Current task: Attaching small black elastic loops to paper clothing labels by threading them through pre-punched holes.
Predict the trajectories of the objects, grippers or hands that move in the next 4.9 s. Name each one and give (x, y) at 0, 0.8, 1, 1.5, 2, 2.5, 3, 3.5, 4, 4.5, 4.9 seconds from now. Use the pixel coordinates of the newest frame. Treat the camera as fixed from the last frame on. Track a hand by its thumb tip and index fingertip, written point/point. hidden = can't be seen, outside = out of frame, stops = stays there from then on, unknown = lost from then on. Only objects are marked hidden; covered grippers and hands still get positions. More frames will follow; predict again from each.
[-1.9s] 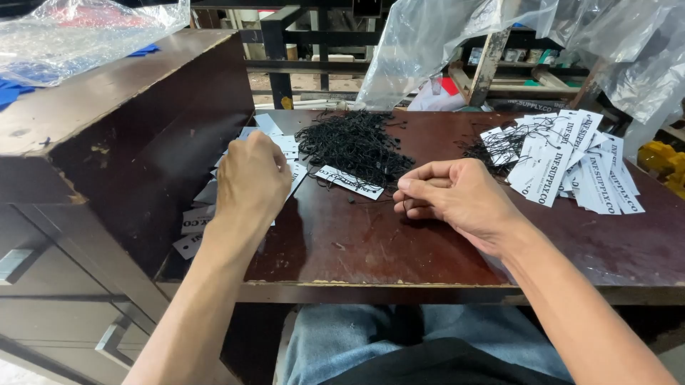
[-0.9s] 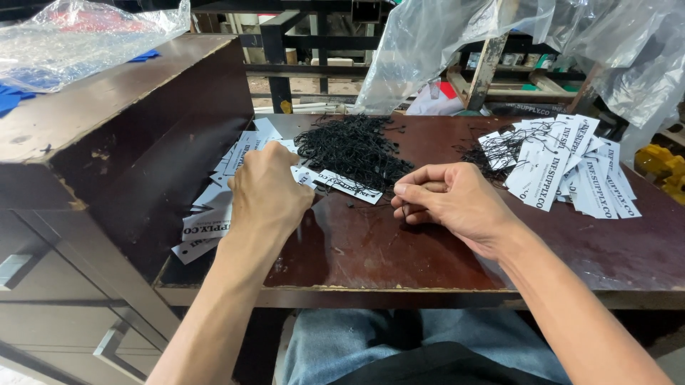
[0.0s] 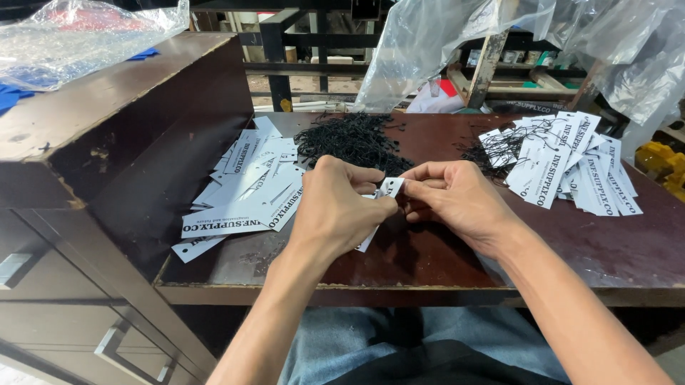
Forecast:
white paper clothing label: (380, 209) (384, 216) (384, 217) (392, 215) (399, 215) (386, 202) (354, 178) (370, 174) (398, 165) (415, 159) (470, 137)
black elastic loop: (404, 196) (401, 186) (400, 184) (395, 181) (389, 180) (363, 172) (328, 156) (330, 160) (333, 157) (383, 140) hidden
left hand: (397, 203)/(377, 179) (401, 203)/(387, 180) (388, 186)/(396, 179) (386, 183)/(391, 176) (388, 184)/(387, 177) (363, 177)/(362, 168) (330, 162)/(327, 154) (316, 167)/(314, 165) (286, 170)/(281, 165) (268, 172)/(266, 167) (282, 173)/(279, 179)
right hand: (400, 185)/(397, 186) (396, 183)/(394, 185) (395, 183)/(394, 184) (392, 180)/(389, 182) (387, 179)/(385, 183) (391, 183)/(389, 182) (383, 202)/(383, 191) (401, 191)/(398, 179) (429, 181)/(428, 172) (446, 177)/(446, 168) (505, 158)/(504, 149)

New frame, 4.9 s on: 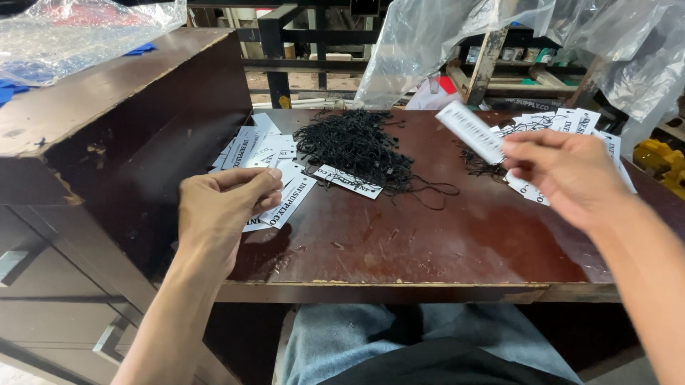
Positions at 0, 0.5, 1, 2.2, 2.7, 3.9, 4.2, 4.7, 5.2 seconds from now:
white paper clothing label: (471, 133) (572, 133) (573, 136) (565, 137) stops
black elastic loop: (430, 190) (430, 190) (430, 190) (420, 188) (411, 190) (360, 206) (363, 207) (356, 203) (366, 193)
left hand: (282, 169)/(279, 175) (286, 174)/(284, 180) (295, 185)/(297, 193) (361, 195)/(370, 194) (359, 201)/(364, 198) (358, 190)/(353, 178) (358, 205)/(356, 184) (332, 190)/(326, 166) (293, 183)/(287, 159)
right hand: (506, 154)/(505, 146) (602, 144)/(607, 142) (598, 151)/(601, 153) (422, 189)/(424, 181) (414, 183)/(414, 190) (366, 215)/(374, 189) (372, 212)/(380, 185) (377, 219)/(385, 194) (423, 197)/(428, 179)

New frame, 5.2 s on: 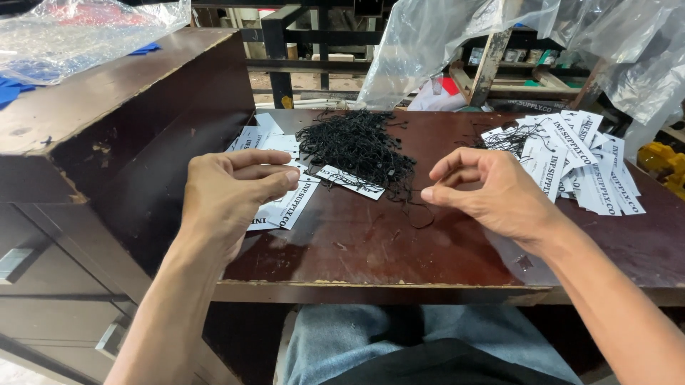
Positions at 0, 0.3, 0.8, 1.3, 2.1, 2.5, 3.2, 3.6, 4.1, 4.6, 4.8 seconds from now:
white paper clothing label: (262, 219) (262, 219) (262, 219) (262, 219) (240, 212) (253, 203) (362, 196) (364, 193) (365, 193) (356, 206) (359, 224)
black elastic loop: (369, 194) (388, 189) (381, 223) (351, 201) (363, 204) (364, 203) (366, 201) (367, 199) stops
left hand: (296, 183)/(290, 160) (306, 186)/(303, 162) (364, 202)/(361, 190) (350, 193)/(342, 183) (255, 219)/(257, 193) (265, 203)/(257, 175) (355, 191)/(367, 189) (357, 189)/(370, 189) (357, 191)/(369, 189) (353, 193)/(367, 186) (358, 199)/(369, 192)
right hand: (426, 199)/(430, 180) (431, 200)/(438, 185) (393, 210)/(391, 202) (347, 207)/(341, 202) (368, 209)/(364, 205) (369, 207)/(362, 204) (361, 203)/(363, 201) (362, 201)/(365, 200) (365, 201)/(366, 199) (367, 196)/(366, 197) (368, 193)/(367, 195)

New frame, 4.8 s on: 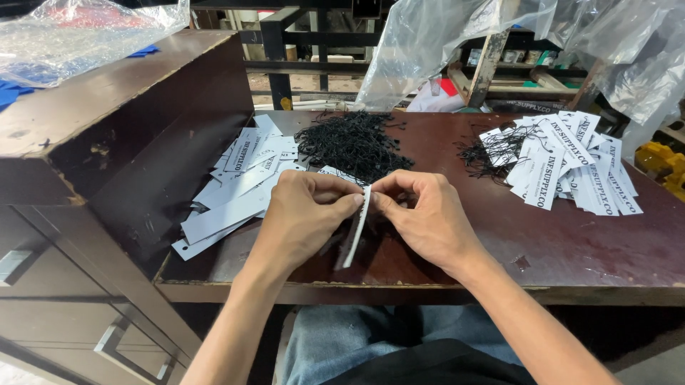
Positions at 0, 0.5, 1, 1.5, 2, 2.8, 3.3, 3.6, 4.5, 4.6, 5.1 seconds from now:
white paper clothing label: (358, 226) (375, 230) (376, 202) (353, 181) (377, 168) (424, 158) (464, 138) (541, 131) (515, 159) stops
black elastic loop: (367, 196) (364, 193) (345, 180) (320, 168) (325, 161) (390, 144) hidden hidden hidden hidden hidden
left hand: (356, 201)/(368, 193) (357, 199)/(360, 197) (347, 184)/(347, 179) (310, 176)/(316, 171) (293, 176)/(297, 167) (276, 182)/(279, 176) (295, 181)/(294, 187) (291, 182)/(292, 188) (305, 188)/(308, 188) (315, 188)/(317, 184) (364, 176)/(371, 175)
right hand: (366, 194)/(365, 196) (363, 189)/(362, 195) (371, 181)/(367, 195) (371, 189)/(370, 190) (403, 178)/(399, 173) (453, 167)/(449, 160) (484, 151)/(486, 148) (547, 142)/(555, 144) (432, 170)/(436, 168) (406, 178)/(409, 171) (384, 174)/(383, 176)

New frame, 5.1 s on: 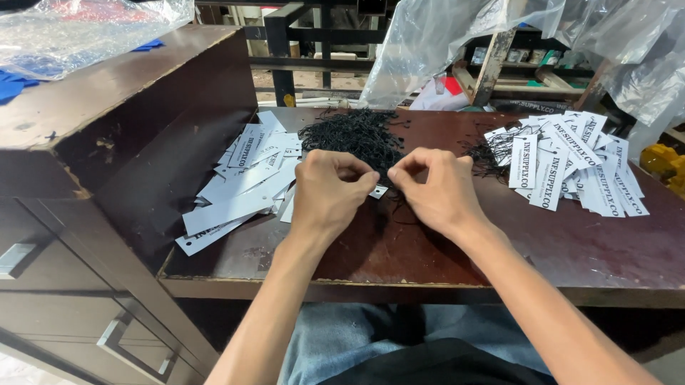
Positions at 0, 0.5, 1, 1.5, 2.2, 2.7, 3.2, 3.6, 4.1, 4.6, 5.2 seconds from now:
white paper clothing label: hidden hidden hidden hidden hidden (293, 167) (294, 165) (322, 181) (362, 203) (381, 175) (388, 176)
black elastic loop: (386, 176) (383, 164) (366, 167) (360, 172) (412, 196) (409, 196) (404, 199) (399, 190) (393, 177) (388, 175) (391, 181)
left hand: (369, 175)/(376, 174) (385, 160)/(385, 158) (348, 136)/(345, 143) (318, 136)/(315, 134) (296, 151)/(292, 145) (284, 176)/(281, 158) (273, 170)/(281, 163) (318, 170)/(329, 166) (361, 189)/(369, 169) (383, 188)/(376, 174) (389, 191)/(384, 167)
right hand: (389, 172)/(388, 175) (378, 162)/(382, 172) (376, 184)/(378, 185) (388, 201)/(386, 191) (421, 198)/(413, 189) (415, 192)/(402, 184) (411, 203)/(399, 181) (402, 189)/(399, 179) (392, 178)/(390, 171) (388, 177)/(387, 168) (383, 185)/(383, 182)

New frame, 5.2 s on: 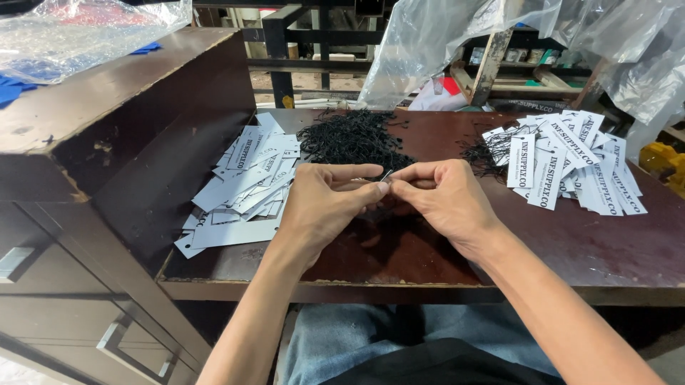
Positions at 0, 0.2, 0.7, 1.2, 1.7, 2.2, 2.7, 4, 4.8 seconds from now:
white paper clothing label: (385, 178) (384, 179) (364, 215) (370, 204) (383, 197) (391, 194) (411, 194) (546, 130) (546, 130)
black elastic loop: (389, 182) (388, 183) (388, 180) (382, 177) (369, 170) (358, 165) (421, 166) hidden hidden
left hand: (386, 192)/(381, 169) (387, 194)/(385, 171) (385, 193)/(388, 177) (361, 186)/(371, 177) (314, 175)/(321, 164) (282, 170)/(286, 158) (276, 172)/(279, 159) (293, 173)/(297, 177) (355, 184)/(364, 180)
right hand: (380, 186)/(381, 184) (381, 184)/(381, 182) (385, 175)/(381, 181) (395, 174)/(388, 174) (408, 171)/(405, 171) (418, 167)/(414, 168) (434, 165)/(428, 164) (497, 150)/(503, 158) (383, 166)/(388, 165)

